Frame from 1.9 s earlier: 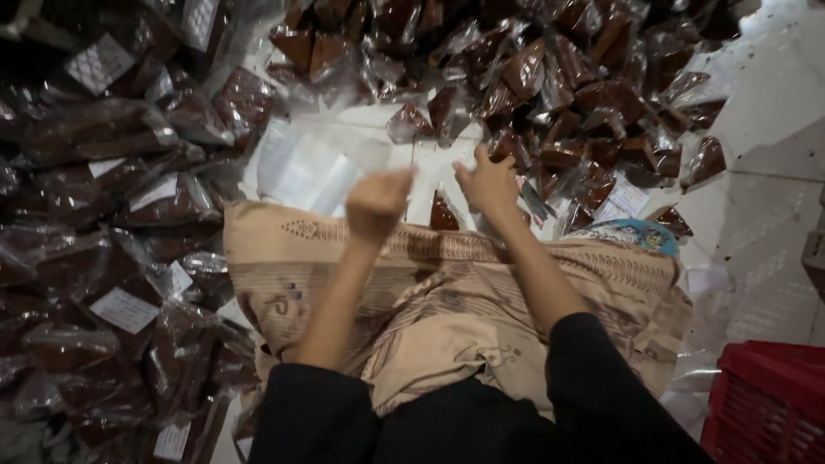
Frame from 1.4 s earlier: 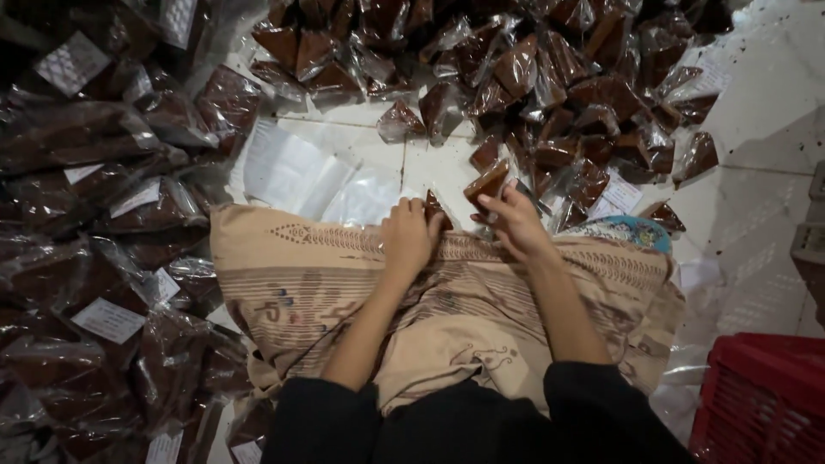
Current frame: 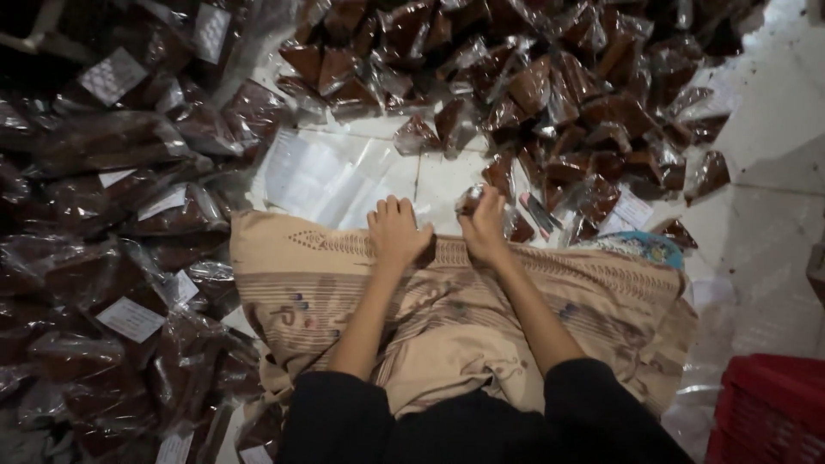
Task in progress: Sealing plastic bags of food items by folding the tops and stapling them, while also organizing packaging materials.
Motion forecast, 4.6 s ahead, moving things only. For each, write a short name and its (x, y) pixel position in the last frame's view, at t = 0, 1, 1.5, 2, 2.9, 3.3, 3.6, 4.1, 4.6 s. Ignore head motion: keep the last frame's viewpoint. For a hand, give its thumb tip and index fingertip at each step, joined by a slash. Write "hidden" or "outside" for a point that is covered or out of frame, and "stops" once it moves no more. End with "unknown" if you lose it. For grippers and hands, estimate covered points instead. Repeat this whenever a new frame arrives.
clear plastic bag: (380, 193) (393, 184) (393, 184) (416, 204) (411, 195) (403, 182) (411, 173) stops
wrapped brown triangular piece: (454, 125) (454, 125) (451, 132) (442, 211) (423, 199) hidden hidden hidden hidden
wrapped brown triangular piece: (500, 174) (509, 151) (522, 197) (478, 178) (444, 210) hidden hidden hidden hidden
wrapped brown triangular piece: hidden hidden hidden hidden (535, 160) (535, 160) (537, 166) (497, 214) (491, 187)
wrapped brown triangular piece: hidden hidden hidden hidden hidden hidden hidden (497, 119) (457, 180)
left hand: (427, 226)/(408, 210) (477, 143)/(450, 124) (447, 142)/(441, 131) (465, 216)/(422, 176) (424, 215)/(428, 202) (407, 205)/(417, 184) (432, 193)/(426, 148) (487, 130)/(496, 117) (453, 193)/(467, 182)
right hand: (464, 218)/(478, 188) (482, 176)/(495, 156) (499, 202)/(516, 198) (464, 188)/(484, 159) (447, 212)/(443, 201) (515, 159)/(529, 160) (523, 184)/(541, 177) (492, 225)/(504, 212) (486, 153)/(478, 159)

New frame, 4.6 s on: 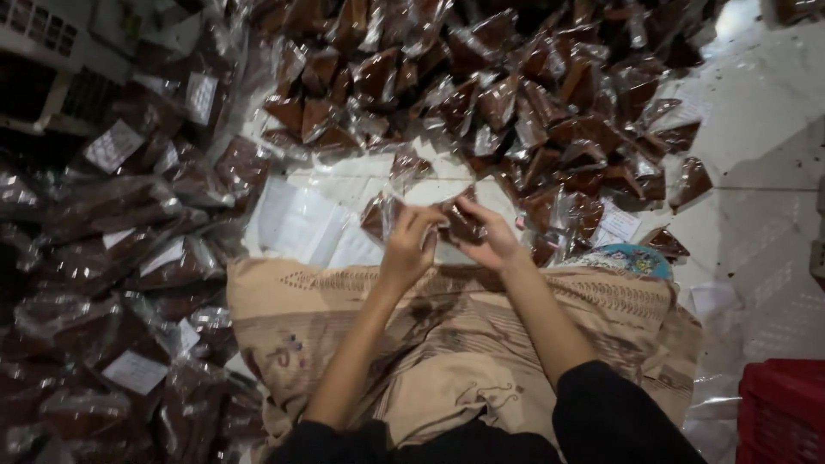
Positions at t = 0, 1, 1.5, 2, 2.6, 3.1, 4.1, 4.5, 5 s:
wrapped brown triangular piece: (375, 217) (376, 211) (366, 215) (362, 222) (362, 222) (362, 222) (362, 222) (347, 217) (351, 222)
wrapped brown triangular piece: (467, 222) (442, 249) (420, 244) hidden hidden hidden hidden hidden hidden
wrapped brown triangular piece: hidden hidden hidden hidden (481, 189) (436, 224) (420, 244) (458, 238) (426, 241)
wrapped brown triangular piece: hidden hidden hidden hidden (549, 189) (528, 196) (439, 232) (459, 228) (435, 248)
left hand: (433, 229)/(445, 218) (410, 254)/(409, 252) (420, 252)/(418, 247) (491, 226)/(489, 216) (471, 192)/(469, 184) (418, 234)/(417, 220) (431, 239)/(433, 233) (414, 250)/(402, 215) (427, 268)/(437, 253)
right hand: (458, 190)/(452, 197) (434, 274)/(429, 244) (425, 244)/(421, 231) (530, 216)/(543, 199) (535, 205)/(560, 187) (510, 212)/(544, 184) (420, 256)/(444, 201) (464, 255)/(461, 230) (443, 247)/(448, 211)

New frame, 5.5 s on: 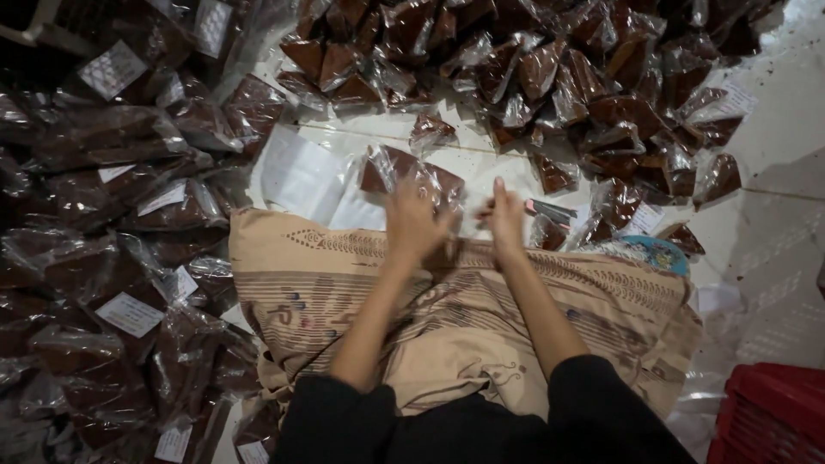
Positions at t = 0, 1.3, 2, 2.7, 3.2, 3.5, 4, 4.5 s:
clear plastic bag: (412, 180) (401, 188) (400, 190) (398, 189) (390, 183) (385, 172) (375, 164) (381, 179)
white paper label: (642, 219) (646, 204) (645, 182) (435, 192) (410, 192) (404, 189) (394, 184) (396, 192)
wrapped brown triangular piece: (431, 131) (431, 131) (431, 131) (431, 131) (431, 131) (431, 131) (438, 144) (430, 242)
wrapped brown triangular piece: hidden hidden hidden hidden hidden (518, 71) (471, 140) (440, 244)
left hand: (457, 207)/(433, 188) (434, 195)/(426, 174) (433, 193)/(419, 169) (403, 184)/(404, 165) (412, 186)/(402, 162) (426, 162)/(418, 139) (475, 156)/(459, 127) (423, 227)/(425, 226)
right hand: (498, 180)/(491, 197) (654, 202)/(672, 197) (679, 203)/(689, 191) (458, 194)/(460, 189) (410, 204)/(420, 207) (503, 64)/(529, 56) (433, 146)/(480, 120) (439, 262)/(425, 233)

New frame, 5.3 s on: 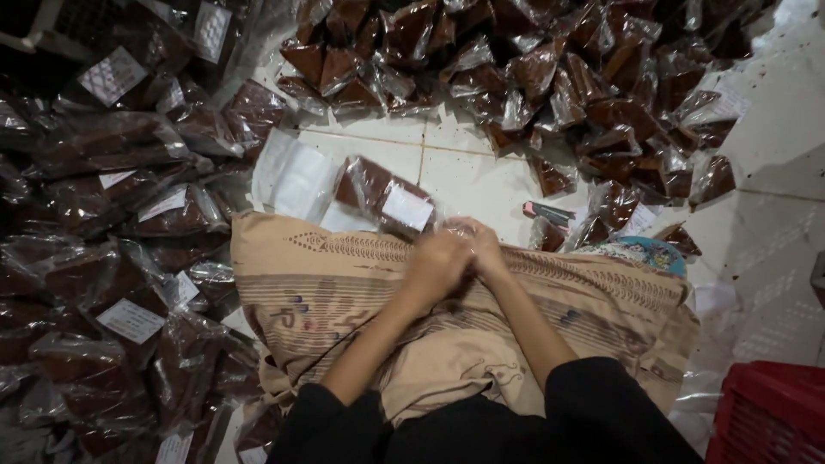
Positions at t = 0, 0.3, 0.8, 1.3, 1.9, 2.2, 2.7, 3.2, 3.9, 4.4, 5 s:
small pink and metal stapler: (548, 214) (548, 214) (548, 214) (548, 214) (548, 214) (548, 214) (548, 214) (539, 213) (501, 221) (505, 216) (530, 214)
clear plastic bag: (387, 201) (411, 212) (483, 244) (463, 270) (457, 256) (462, 263) (458, 264) (483, 266) (469, 253) (473, 247) (476, 250)
white paper label: (407, 208) (432, 216) hidden hidden hidden hidden hidden hidden hidden hidden hidden
left hand: (469, 249)/(465, 247) (472, 263)/(469, 248) (465, 258)/(462, 235) (470, 292)/(463, 243) (469, 264)/(444, 246) (466, 270)/(458, 254) (478, 268)/(449, 224) (486, 271)/(485, 243) (471, 249)/(467, 233) (473, 240)/(467, 238) (493, 257)/(473, 232)
right hand: (452, 234)/(449, 222) (498, 202)/(475, 203) (542, 230)/(552, 231) (491, 254)/(500, 277) (468, 278)/(471, 261) (473, 264)/(477, 254) (474, 274)/(471, 265) (501, 207)/(500, 222) (498, 206)/(481, 217) (520, 194)/(487, 217) (583, 192)/(529, 205)

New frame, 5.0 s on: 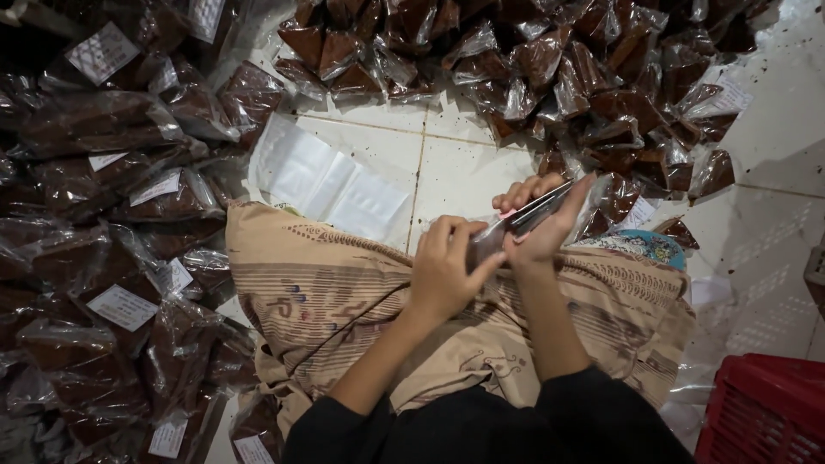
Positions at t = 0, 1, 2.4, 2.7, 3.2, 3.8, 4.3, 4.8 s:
small pink and metal stapler: (538, 209) (512, 230) (483, 223) (515, 211) (551, 213) stops
clear plastic bag: (485, 245) (463, 248) (152, 292) hidden hidden hidden hidden hidden
clear plastic bag: hidden (371, 208) (371, 208) (371, 208) (383, 184) (380, 196) (378, 178) (375, 194)
wrapped brown triangular piece: hidden hidden hidden hidden hidden (486, 192) (463, 220) (440, 224)
wrapped brown triangular piece: hidden hidden hidden hidden hidden (485, 147) (485, 135) (451, 222)
left hand: (501, 253)/(481, 225) (487, 251)/(483, 246) (81, 333)/(128, 272) (350, 176)/(338, 168) (401, 193)/(392, 196) (385, 198)/(384, 196) (397, 166)/(380, 190) (418, 212)/(408, 216)
right hand: (596, 188)/(540, 200) (551, 220)/(494, 232) (469, 227)/(476, 235) (509, 229)/(518, 229) (532, 32)/(574, 4) (474, 204)/(480, 176) (472, 146)/(499, 121) (440, 245)/(435, 213)

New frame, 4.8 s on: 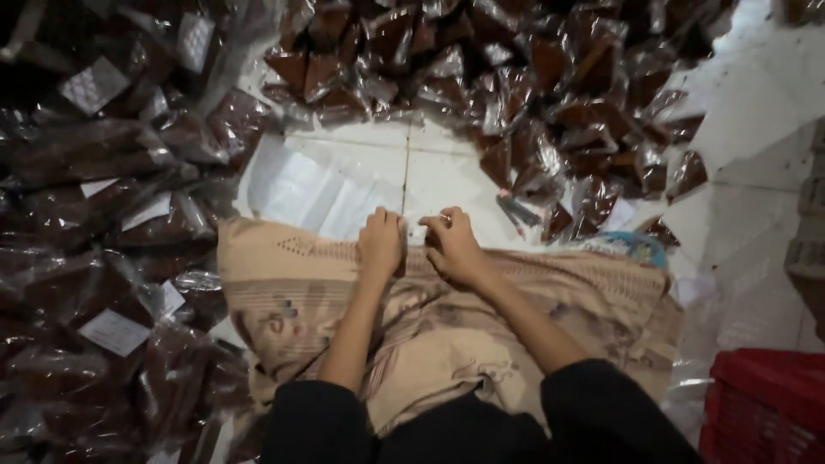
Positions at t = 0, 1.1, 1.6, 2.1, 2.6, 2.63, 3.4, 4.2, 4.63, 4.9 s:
clear plastic bag: (361, 206) (372, 208) (359, 206) (359, 206) (359, 206) (359, 206) (379, 197) (375, 195) (365, 170) (368, 173)
wrapped brown triangular piece: (425, 232) (401, 214) hidden hidden hidden hidden hidden hidden (364, 167) (356, 165)
wrapped brown triangular piece: (438, 229) (414, 226) hidden hidden hidden hidden hidden hidden hidden hidden
wrapped brown triangular piece: hidden hidden (469, 179) (469, 206) (477, 193) (472, 193) (450, 224) (418, 212) hidden hidden
wrapped brown triangular piece: hidden hidden (451, 64) (431, 70) (430, 137) (430, 139) (396, 194) (391, 202) hidden hidden
left hand: (405, 221)/(395, 226) (424, 238)/(417, 232) (453, 84)/(462, 69) (453, 116)/(444, 78) (421, 120)/(422, 108) (420, 122)/(420, 111) (416, 218)/(407, 186) (406, 229)/(398, 203) (396, 201)/(390, 185) (388, 209)/(376, 190)
right hand: (428, 253)/(421, 222) (416, 226)/(420, 248) (462, 190)/(471, 174) (464, 219)/(471, 204) (474, 208)/(478, 183) (474, 209)/(475, 184) (443, 237)/(440, 217) (424, 220)/(420, 198) (413, 210)/(414, 192) (403, 217)/(400, 214)

